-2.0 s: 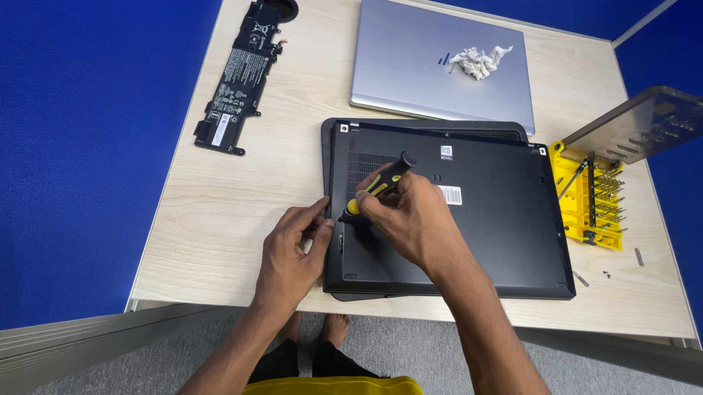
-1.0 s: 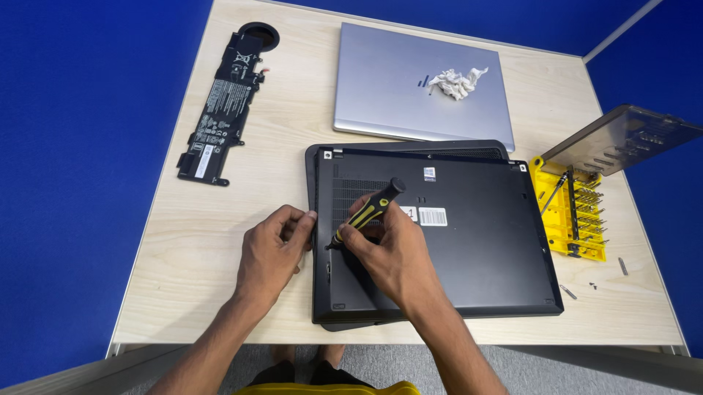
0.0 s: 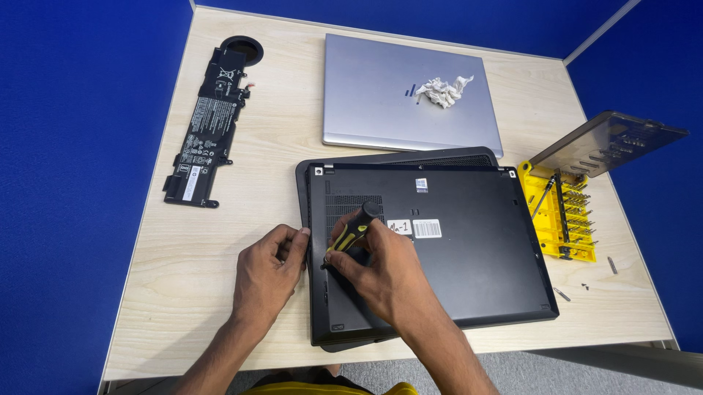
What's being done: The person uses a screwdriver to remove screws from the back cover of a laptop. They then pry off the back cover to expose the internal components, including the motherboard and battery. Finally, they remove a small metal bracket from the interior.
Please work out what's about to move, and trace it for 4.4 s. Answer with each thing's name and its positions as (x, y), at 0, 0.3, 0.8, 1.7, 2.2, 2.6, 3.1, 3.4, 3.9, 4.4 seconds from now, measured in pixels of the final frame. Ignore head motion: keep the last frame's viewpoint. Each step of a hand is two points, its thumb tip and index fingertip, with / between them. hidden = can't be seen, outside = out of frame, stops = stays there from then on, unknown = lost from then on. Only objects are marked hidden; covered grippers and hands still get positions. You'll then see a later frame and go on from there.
yellow and black screwdriver: (351, 232) (354, 236) (352, 228) (343, 233) (331, 237) (331, 248) (333, 248) (328, 259) (340, 246) (331, 248)
left hand: (306, 238)/(307, 253) (307, 237)/(308, 252) (345, 254)/(346, 224) (333, 262)/(340, 233) (328, 270)/(327, 256) (335, 274)/(332, 253) (337, 268)/(329, 259) (305, 257)/(321, 237) (329, 273)/(337, 261) (336, 273)/(332, 262)
right hand: (330, 259)/(343, 248) (334, 266)/(337, 237) (329, 259)/(341, 248) (336, 236)/(330, 196) (304, 256)/(305, 216) (328, 252)/(314, 217) (327, 247)/(315, 211) (329, 255)/(306, 228) (331, 238)/(320, 218) (316, 250)/(309, 219)

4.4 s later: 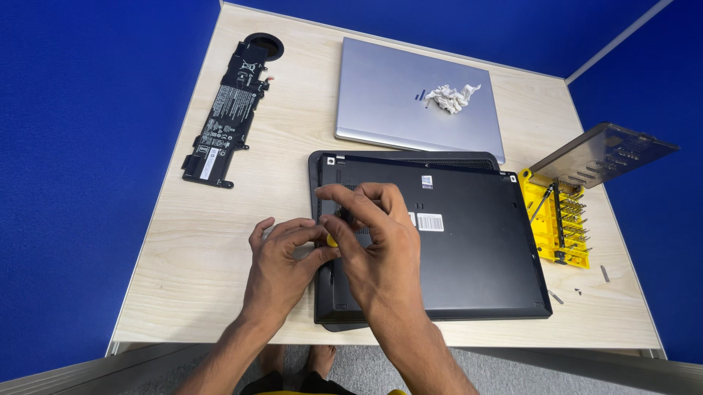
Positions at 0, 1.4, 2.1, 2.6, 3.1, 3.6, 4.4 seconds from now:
yellow and black screwdriver: (336, 228) (337, 228) (340, 221) (333, 214) (332, 214) (330, 220) (337, 214)
left hand: (338, 256)/(335, 246) (342, 256)/(334, 226) (338, 249)/(338, 235) (336, 251)/(329, 228) (338, 248)/(325, 242) (336, 247)/(334, 238) (348, 247)/(330, 231)
right hand: (324, 224)/(320, 194) (338, 231)/(320, 192) (342, 220)/(328, 185) (327, 223)/(313, 189) (323, 219)/(316, 192) (328, 218)/(321, 194) (329, 219)/(324, 193)

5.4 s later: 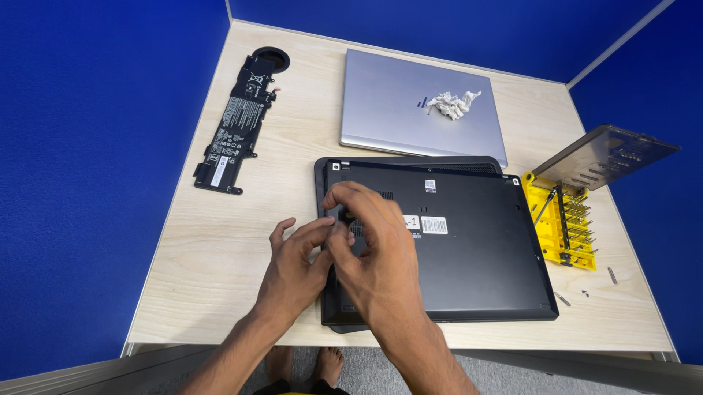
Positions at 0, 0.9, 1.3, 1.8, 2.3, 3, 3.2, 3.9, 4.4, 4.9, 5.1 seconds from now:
yellow and black screwdriver: (344, 217) (373, 230) (360, 230) (348, 231) (348, 230) (539, 261) (582, 276) outside outside outside (671, 259)
small metal screwdriver bit: hidden (333, 254) (332, 255) hidden hidden (468, 243) (507, 252) (557, 275) (586, 288) stops
small metal screwdriver bit: (562, 298) (562, 298) (562, 298) (562, 298) (562, 298) (562, 298) hidden hidden hidden (657, 265) (620, 254)
left hand: (340, 249)/(348, 244) (336, 268)/(331, 231) (335, 269)/(332, 233) (343, 257)/(341, 251) (346, 255)/(334, 247) (475, 246)/(476, 240) (514, 255)/(514, 252) (580, 291)/(575, 289) (562, 295)/(571, 299) (640, 261)/(632, 250) (605, 253)/(600, 244)
right hand: (338, 225)/(331, 196) (375, 226)/(381, 204) (363, 224)/(364, 202) (341, 220)/(342, 201) (343, 222)/(342, 197) (536, 251)/(529, 250) (583, 264)/(574, 263) outside outside outside/(696, 257) (671, 249)/(662, 243)

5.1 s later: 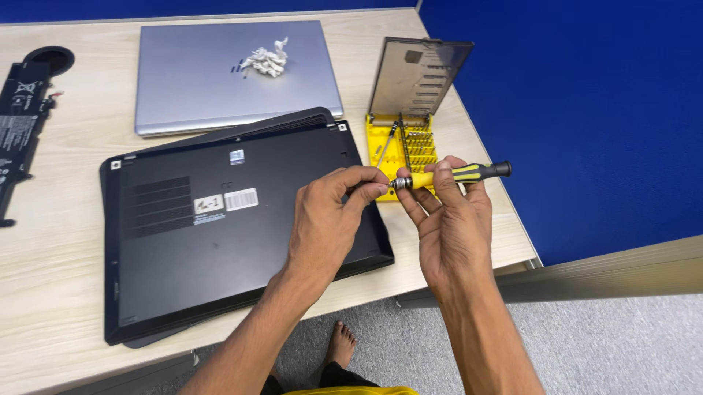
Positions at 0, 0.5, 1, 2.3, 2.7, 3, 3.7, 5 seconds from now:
yellow and black screwdriver: (451, 176) (350, 175) (293, 174) (274, 170) (195, 185) (156, 202) (147, 207) (141, 213)
small metal screwdriver bit: (389, 184) (291, 187) (235, 195) (217, 194) (142, 235) (123, 253) (125, 254) hidden
left hand: (381, 187)/(382, 178) (285, 191)/(289, 184) (232, 198)/(238, 192) (215, 202)/(220, 196) (130, 241)/(140, 232) (142, 251)/(151, 240) (143, 251)/(153, 242) (143, 242)/(160, 225)
right hand: (444, 165)/(445, 161) (346, 162)/(347, 161) (278, 165)/(291, 163) (258, 166)/(274, 156) (173, 194)/(192, 173) (138, 218)/(145, 193) (132, 231)/(137, 201) (124, 218)/(117, 179)

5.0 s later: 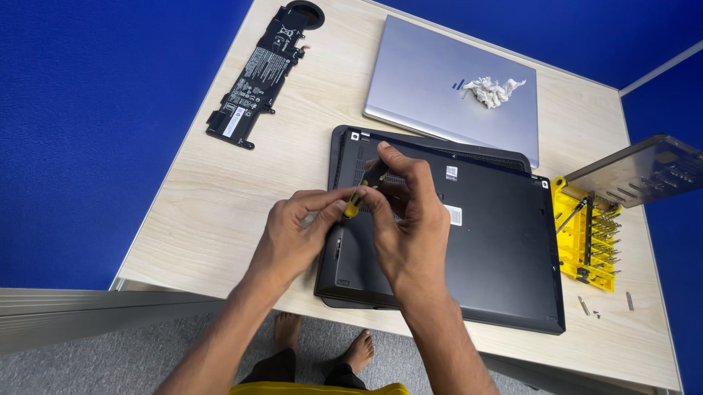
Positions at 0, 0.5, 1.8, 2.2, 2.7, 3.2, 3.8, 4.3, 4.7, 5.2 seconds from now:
yellow and black screwdriver: (365, 188) (360, 178) (363, 184) (362, 184) (368, 180) (356, 184) (346, 185) (351, 185) stops
left hand: (342, 210)/(355, 199) (345, 213)/(356, 202) (352, 203)/(363, 182) (348, 203)/(362, 193) (359, 209)/(362, 188) (347, 211)/(356, 196) (344, 220)/(345, 192) (327, 225)/(341, 207) (304, 202)/(327, 184) (329, 215)/(344, 194)
right hand: (365, 191)/(381, 156) (356, 190)/(370, 149) (366, 177)/(377, 150) (366, 185)/(372, 154) (365, 175)/(381, 153) (357, 185)/(361, 156) (345, 180)/(347, 154) (355, 183)/(359, 159) (347, 183)/(366, 173) (350, 188)/(358, 165)

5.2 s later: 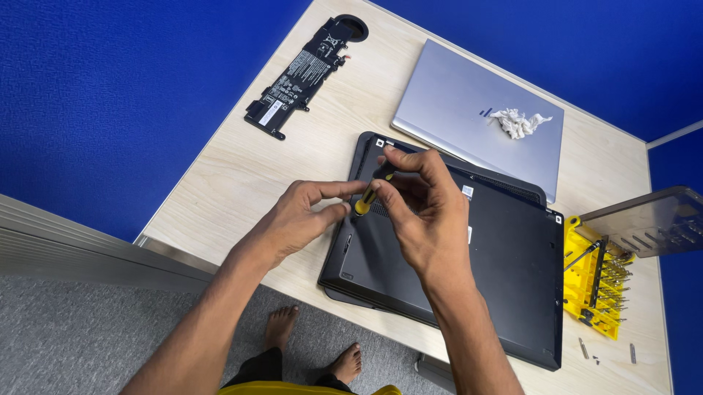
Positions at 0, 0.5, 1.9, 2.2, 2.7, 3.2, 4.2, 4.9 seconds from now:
left hand: (348, 212)/(365, 195) (363, 220)/(366, 203) (358, 207)/(366, 197) (366, 211)/(363, 186) (362, 211)/(359, 192) (345, 194)/(361, 174) (361, 220)/(354, 200) (362, 208)/(360, 193)
right hand: (375, 186)/(387, 166) (377, 177)/(389, 167) (379, 183)/(382, 170) (370, 183)/(385, 172) (372, 181)/(384, 173) (374, 181)/(386, 169) (372, 184)/(383, 170) (378, 178)/(400, 169)

